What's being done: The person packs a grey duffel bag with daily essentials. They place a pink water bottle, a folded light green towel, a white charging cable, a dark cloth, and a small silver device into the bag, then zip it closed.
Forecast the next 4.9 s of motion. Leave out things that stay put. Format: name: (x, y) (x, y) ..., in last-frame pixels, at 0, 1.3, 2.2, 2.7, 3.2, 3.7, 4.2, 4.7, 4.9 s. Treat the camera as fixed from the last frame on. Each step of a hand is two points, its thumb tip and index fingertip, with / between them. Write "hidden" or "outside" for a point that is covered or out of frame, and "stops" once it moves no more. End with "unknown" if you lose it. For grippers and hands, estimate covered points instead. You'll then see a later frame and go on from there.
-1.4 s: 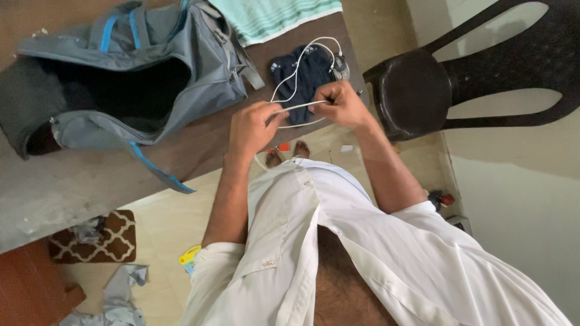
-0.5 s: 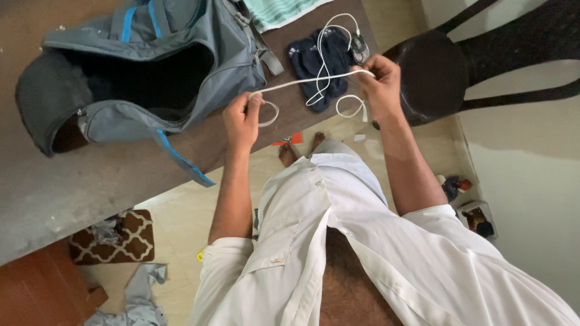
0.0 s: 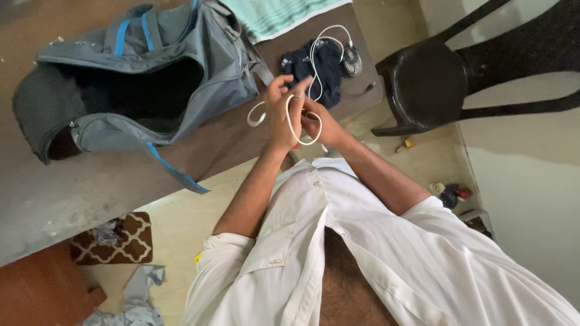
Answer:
white charging cable: (295, 118) (326, 77) (364, 89) (285, 107) stops
left hand: (298, 95)/(306, 83) (301, 112)/(300, 109) (364, 98)/(364, 94) (414, 103)/(410, 98) (413, 91)/(408, 86) (406, 15)/(397, 7) outside outside outside
right hand: (294, 117)/(288, 102) (354, 36)/(352, 34) (390, 66)/(386, 71) (416, 93)/(412, 96) (419, 88)/(412, 87) (407, 12)/(401, 9) outside outside outside

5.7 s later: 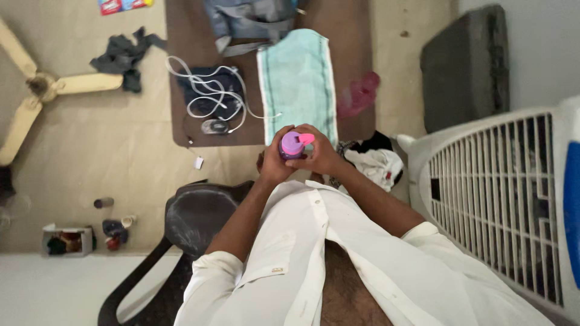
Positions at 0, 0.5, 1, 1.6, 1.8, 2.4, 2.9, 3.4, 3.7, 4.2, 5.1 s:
purple bottle with pink loop cap: (292, 148) (238, 154) (220, 159) (185, 166) (176, 169) (154, 188) (117, 168) (82, 122) (53, 94) (18, 48) outside
left hand: (305, 160)/(292, 127) (267, 164)/(248, 134) (254, 172)/(234, 136) (227, 167)/(208, 139) (221, 175)/(202, 143) (203, 189)/(188, 161) (173, 175)/(159, 146) (146, 136)/(132, 108) (127, 116)/(111, 84) (98, 82)/(89, 47) outside
right hand: (290, 165)/(293, 134) (249, 172)/(246, 143) (235, 173)/(232, 144) (205, 179)/(202, 148) (198, 182)/(201, 151) (183, 199)/(183, 171) (151, 183)/(150, 152) (124, 145)/(119, 116) (97, 122)/(96, 92) (68, 84)/(64, 51) outside

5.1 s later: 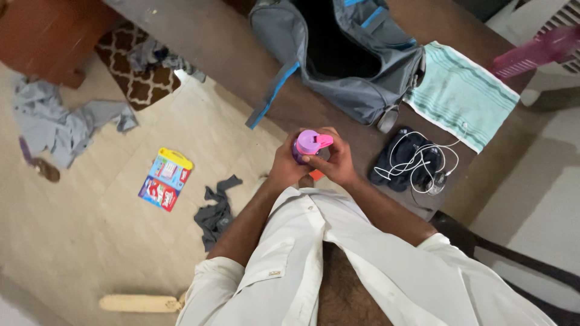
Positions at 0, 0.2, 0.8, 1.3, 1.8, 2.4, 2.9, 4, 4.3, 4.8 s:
purple bottle with pink loop cap: (306, 148) (311, 102) outside outside outside outside outside stops
grey duffel bag with blue trim: (340, 54) (340, 54) (340, 54) (369, 13) (374, 1) outside (392, 63) stops
left hand: (319, 165)/(309, 134) (326, 121)/(308, 82) outside outside outside outside (349, 7)/outside (429, 236)/(459, 224) (456, 282)/(485, 276) (499, 242)/(524, 233)
right hand: (305, 161)/(309, 136) (314, 119)/(328, 90) (336, 22)/outside (348, 5)/outside outside outside (355, 15)/(359, 5) (432, 234)/(455, 227) (458, 280)/(480, 277) (503, 246)/(524, 238)

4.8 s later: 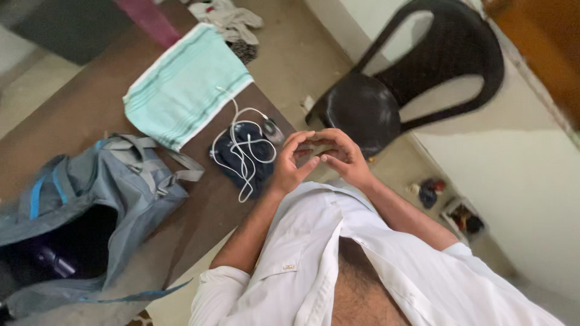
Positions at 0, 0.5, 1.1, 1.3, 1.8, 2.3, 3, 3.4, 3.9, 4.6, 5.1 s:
translucent pink water bottle: (150, 20) (150, 20) (195, 66) (202, 65) (249, 148) (259, 232) (228, 261) (160, 276) (44, 262) (25, 201) (88, 200)
grey duffel bag with blue trim: (86, 231) (86, 231) (86, 231) (86, 231) (86, 231) (86, 231) (86, 231) (86, 231) (86, 231) (63, 189) (65, 183)
left hand: (317, 159)/(313, 134) (234, 127)/(220, 112) (195, 54)/(156, 41) (199, 57)/(161, 39) (258, 140)/(215, 142) (276, 248)/(241, 255) (247, 273)/(207, 283) (161, 309)/(126, 299) (33, 294)/(8, 272) (44, 248)/(20, 239) (38, 254)/(21, 255)
right hand: (323, 157)/(318, 136) (237, 123)/(221, 109) (193, 62)/(171, 34) (201, 62)/(177, 33) (257, 148)/(220, 138) (280, 253)/(242, 250) (245, 290)/(209, 283) (171, 304)/(133, 288) (22, 299)/outside (40, 221)/(5, 190) (78, 200)/(83, 174)

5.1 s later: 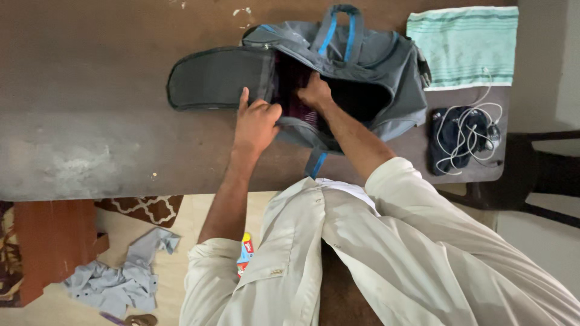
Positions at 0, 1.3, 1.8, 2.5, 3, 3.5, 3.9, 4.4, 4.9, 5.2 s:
grey duffel bag with blue trim: (335, 83) (294, 137) stops
left hand: (276, 126)/(274, 119) (325, 148)/(326, 125) (399, 196)/(406, 182) (539, 267)/(545, 253) (559, 254)/(564, 241) (521, 209)/(528, 195) (527, 212)/(525, 197) (542, 225)/(529, 215) (533, 230)/(519, 221) (549, 202)/(533, 195)
right hand: (297, 91)/(315, 72) (330, 125)/(329, 120) (405, 194)/(408, 186) (530, 261)/(535, 252) (558, 253)/(563, 243) (523, 208)/(527, 198) (527, 204)/(520, 192) (528, 212)/(516, 206) (526, 220)/(511, 215) (539, 193)/(521, 188)

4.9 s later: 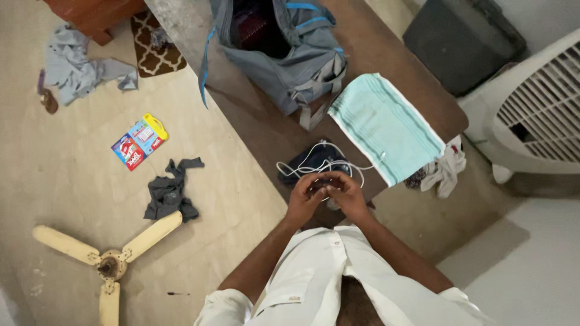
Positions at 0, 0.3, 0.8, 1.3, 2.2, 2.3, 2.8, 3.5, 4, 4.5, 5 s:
white charging cable: (317, 166) (317, 166) (317, 166) (317, 166) (317, 166) (317, 166) (317, 166) (317, 166) (260, 94) stops
light green striped towel: (386, 129) (386, 129) (386, 129) (386, 129) (337, 93) (337, 90) (340, 88) (334, 93) (332, 99) (330, 91) (333, 88)
left hand: (325, 191)/(324, 177) (352, 184)/(349, 171) (402, 170)/(395, 158) (399, 155)/(392, 142) (337, 129)/(322, 130) (338, 128)/(323, 133) (331, 115)/(327, 118) (336, 129)/(327, 121) (317, 117)/(300, 116) (335, 128)/(335, 142) (328, 119)/(314, 116)
right hand: (329, 188)/(325, 177) (355, 182)/(350, 170) (402, 169)/(396, 158) (402, 153)/(395, 141) (380, 112)/(381, 103) (381, 107)/(384, 98) (382, 95)/(381, 99) (378, 104)/(373, 101) (373, 111)/(368, 101) (369, 106)/(366, 98) (374, 106)/(371, 103)

